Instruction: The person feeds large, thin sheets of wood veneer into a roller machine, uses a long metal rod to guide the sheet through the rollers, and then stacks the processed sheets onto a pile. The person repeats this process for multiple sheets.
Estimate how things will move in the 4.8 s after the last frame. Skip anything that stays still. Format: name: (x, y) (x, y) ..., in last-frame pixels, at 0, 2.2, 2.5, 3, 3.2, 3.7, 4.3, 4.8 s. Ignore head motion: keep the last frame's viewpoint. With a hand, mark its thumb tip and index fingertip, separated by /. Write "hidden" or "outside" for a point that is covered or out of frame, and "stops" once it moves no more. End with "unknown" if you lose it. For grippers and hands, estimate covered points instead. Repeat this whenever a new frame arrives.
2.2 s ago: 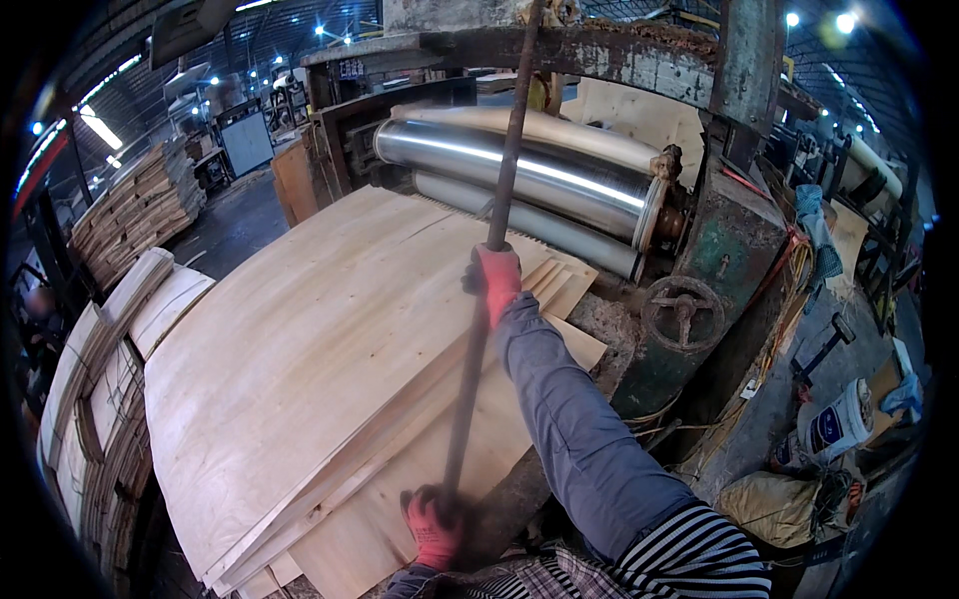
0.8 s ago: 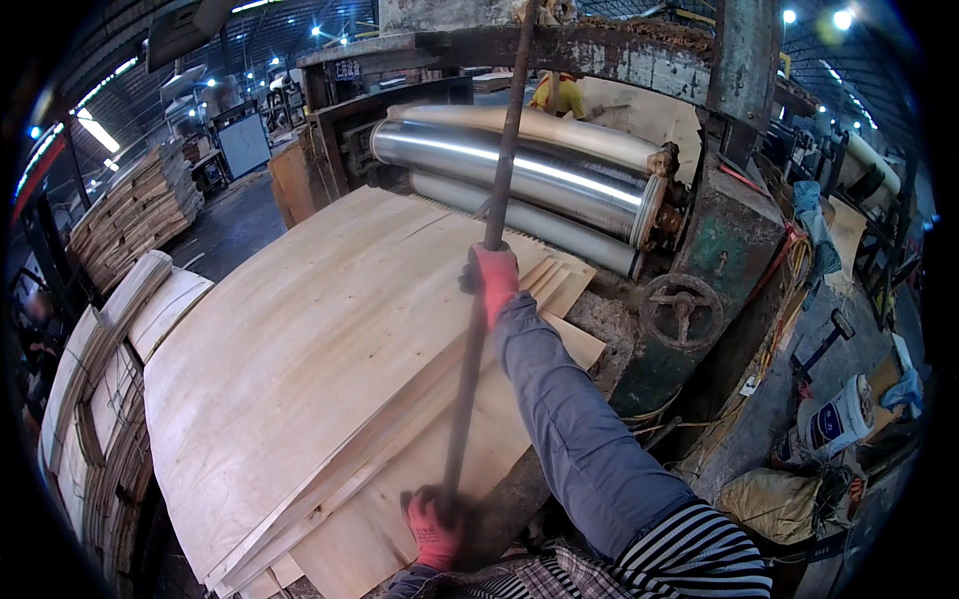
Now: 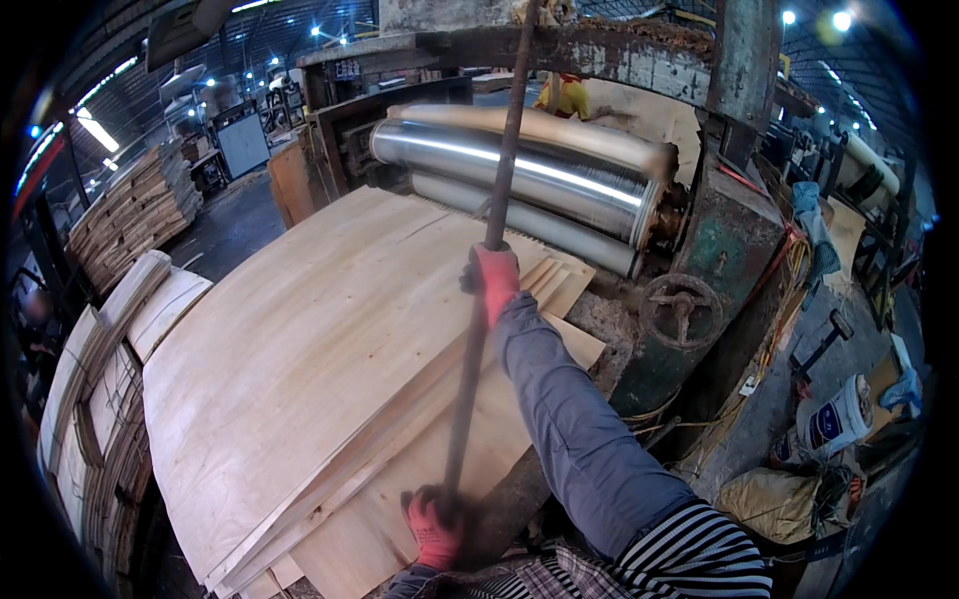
long dark metal rod: (496, 228) (402, 284) (441, 302) (531, 518) (560, 411) (509, 471) (509, 471) hidden
left hand: (458, 511)/(445, 497) outside outside (478, 565)/(451, 545) (445, 576)/(408, 556) outside unknown
right hand: (473, 246)/(477, 253) (360, 327)/(358, 319) (367, 455)/(364, 444) (642, 256)/(651, 268) (610, 261)/(593, 245) (584, 380)/(611, 350) (225, 526)/(217, 494) (251, 524)/(248, 496)

